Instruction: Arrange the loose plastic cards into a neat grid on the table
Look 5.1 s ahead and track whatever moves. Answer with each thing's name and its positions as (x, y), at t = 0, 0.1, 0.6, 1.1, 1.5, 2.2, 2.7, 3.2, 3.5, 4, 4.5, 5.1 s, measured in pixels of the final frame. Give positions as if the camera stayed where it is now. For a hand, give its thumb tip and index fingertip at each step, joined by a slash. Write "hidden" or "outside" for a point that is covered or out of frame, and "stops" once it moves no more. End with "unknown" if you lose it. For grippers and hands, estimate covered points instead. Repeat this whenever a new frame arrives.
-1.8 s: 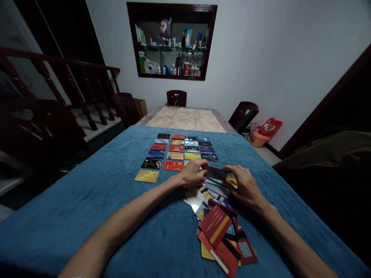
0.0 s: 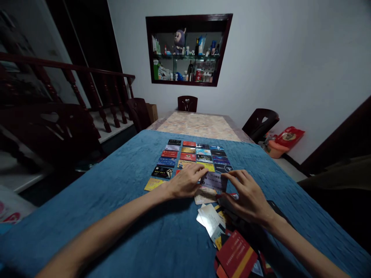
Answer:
lavender plastic card: (213, 182) (208, 178) (186, 157) (173, 145) stops
left hand: (199, 184)/(210, 173) (196, 182)/(205, 170) (177, 163)/(184, 156) (167, 149)/(172, 144) (166, 149)/(170, 146) (166, 150)/(170, 147) (166, 150)/(169, 148) (166, 150)/(170, 149) (165, 149)/(169, 148) (166, 148)/(169, 149) (173, 158)/(176, 159) (196, 193)/(198, 193)
right hand: (224, 189)/(220, 176) (219, 186)/(216, 173) (194, 165)/(191, 155) (182, 151)/(180, 144) (180, 150)/(179, 146) (179, 151)/(179, 149) (178, 151)/(177, 148) (179, 151)/(177, 149) (179, 151)/(177, 148) (187, 151)/(184, 150) (201, 163)/(199, 165) (210, 187)/(208, 188)

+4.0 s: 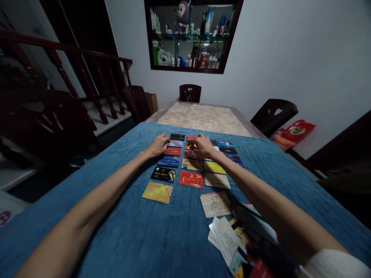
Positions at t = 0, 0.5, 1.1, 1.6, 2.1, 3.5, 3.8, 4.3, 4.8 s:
beige printed card: (216, 205) (216, 205) (214, 205) (212, 204) (211, 205) (209, 199) (209, 197) (211, 198) (213, 198)
left hand: (167, 144)/(170, 145) (176, 157)/(180, 158) (206, 203)/(208, 203) (208, 220)/(210, 212) (204, 216)/(204, 213) (194, 199)/(206, 194) (193, 197)/(206, 191) (194, 198)/(208, 190) (199, 201)/(209, 189)
right hand: (192, 148)/(188, 147) (210, 164)/(207, 166) (223, 194)/(219, 196) (220, 207)/(214, 203) (221, 210)/(215, 205) (227, 202)/(217, 193) (223, 205)/(215, 191) (221, 205)/(216, 191) (227, 204)/(219, 190)

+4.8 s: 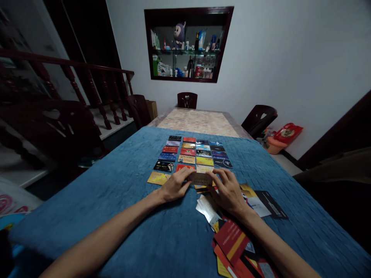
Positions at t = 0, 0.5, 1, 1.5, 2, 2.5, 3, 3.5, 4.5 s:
beige printed card: (201, 179) (206, 169) (208, 165) (207, 169) stops
left hand: (190, 181)/(198, 172) (197, 174)/(203, 160) (201, 171)/(202, 164) (200, 173)/(200, 169) (200, 174)/(199, 171) (200, 174)/(200, 171) (200, 174)/(199, 173) (200, 173)/(199, 173) (200, 196)/(199, 189)
right hand: (211, 183)/(205, 173) (215, 174)/(210, 162) (215, 170)/(212, 162) (213, 174)/(210, 168) (213, 175)/(210, 169) (213, 175)/(210, 170) (213, 175)/(209, 170) (213, 175)/(210, 171) (211, 184)/(208, 182)

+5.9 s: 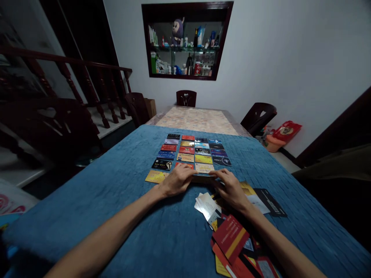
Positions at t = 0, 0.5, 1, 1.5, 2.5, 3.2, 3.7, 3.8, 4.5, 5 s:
gold card with magnetic stripe: (203, 178) (201, 179) (201, 179) (203, 177) (226, 165) (226, 168) stops
left hand: (192, 177)/(198, 175) (189, 179)/(198, 175) (193, 186)/(199, 173) (192, 183)/(199, 171) (219, 171)/(222, 160) (219, 173)/(218, 169) (220, 173)/(219, 171) (220, 173)/(219, 171) (221, 172)/(221, 173) (223, 171)/(223, 171)
right hand: (214, 180)/(208, 175) (213, 181)/(207, 175) (212, 183)/(206, 173) (213, 182)/(207, 171) (235, 170)/(230, 158) (232, 174)/(229, 168) stops

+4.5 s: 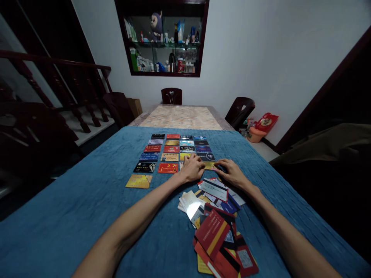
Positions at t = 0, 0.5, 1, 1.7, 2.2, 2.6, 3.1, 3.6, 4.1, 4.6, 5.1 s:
silver-grey plastic card: (214, 189) (214, 189) (214, 189) (212, 188) (206, 186) (204, 175) (203, 172) (196, 170) (189, 177) stops
left hand: (204, 169)/(205, 169) (206, 168)/(206, 168) (209, 193)/(214, 187) (204, 194)/(200, 197) (197, 183)/(195, 184) (191, 174)/(194, 175) (191, 174)/(195, 175) (183, 174)/(186, 172) (175, 178)/(181, 171) (173, 179)/(181, 175) (176, 184)/(179, 172)
right hand: (215, 169)/(212, 166) (215, 169)/(212, 165) (214, 170)/(211, 169) (211, 175)/(207, 175) (210, 176)/(206, 177) (210, 183)/(201, 181) (204, 179)/(198, 176) (206, 174)/(202, 174) (200, 179)/(195, 177) (195, 178)/(189, 174) (196, 181)/(190, 172)

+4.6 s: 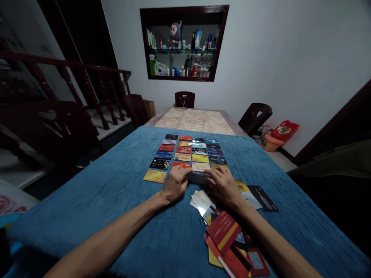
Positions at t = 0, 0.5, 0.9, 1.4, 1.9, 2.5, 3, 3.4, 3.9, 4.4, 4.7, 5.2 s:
silver-grey plastic card: (199, 177) (198, 177) (198, 176) (198, 175) (194, 170) (179, 150) (169, 140) stops
left hand: (187, 177)/(194, 173) (188, 181)/(192, 171) (188, 182)/(192, 168) (189, 181)/(193, 167) (185, 176)/(191, 164) (170, 156)/(175, 147) (163, 144)/(167, 139) (164, 143)/(166, 139) (164, 144)/(166, 141) (164, 144)/(166, 142) (164, 144)/(165, 143) (163, 144)/(163, 146)
right hand: (208, 178)/(202, 173) (208, 181)/(203, 171) (208, 181)/(203, 171) (209, 181)/(204, 168) (205, 176)/(200, 164) (187, 156)/(185, 147) (177, 145)/(175, 138) (177, 143)/(175, 138) (176, 144)/(175, 142) stops

